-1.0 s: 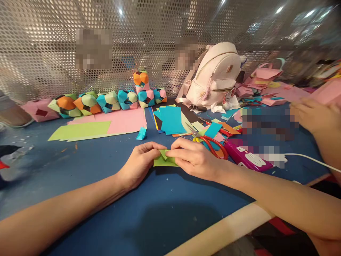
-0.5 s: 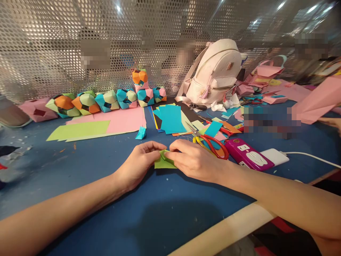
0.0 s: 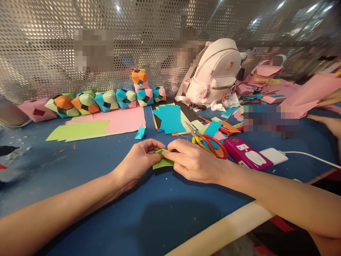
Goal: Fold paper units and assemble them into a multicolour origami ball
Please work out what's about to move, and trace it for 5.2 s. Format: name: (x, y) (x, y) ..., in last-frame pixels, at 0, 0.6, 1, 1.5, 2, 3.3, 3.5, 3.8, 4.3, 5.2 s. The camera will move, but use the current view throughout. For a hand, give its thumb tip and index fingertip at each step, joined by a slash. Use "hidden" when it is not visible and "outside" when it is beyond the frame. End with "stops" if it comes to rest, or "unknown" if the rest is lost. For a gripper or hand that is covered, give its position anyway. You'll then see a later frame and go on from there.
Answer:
small lime green folded paper: (163, 160) (162, 159) (165, 160) (166, 159) (168, 161) (169, 167) (167, 167) (168, 169) (166, 154) (167, 158)
left hand: (166, 156)/(165, 149) (164, 154)/(163, 150) (163, 156)/(165, 152) (165, 151)/(169, 152) (166, 154)/(170, 155) (166, 158)/(164, 161) (167, 158)/(164, 160) (169, 161)/(168, 162) (162, 153)/(156, 153) (162, 153)/(156, 154)
right hand: (174, 157)/(164, 159) (167, 157)/(169, 155) (171, 151)/(170, 158) (174, 151)/(174, 158) (175, 150)/(176, 158) (175, 146)/(175, 155) (170, 149)/(171, 152) (170, 150)/(170, 156) (171, 151)/(169, 146) (172, 150)/(169, 156)

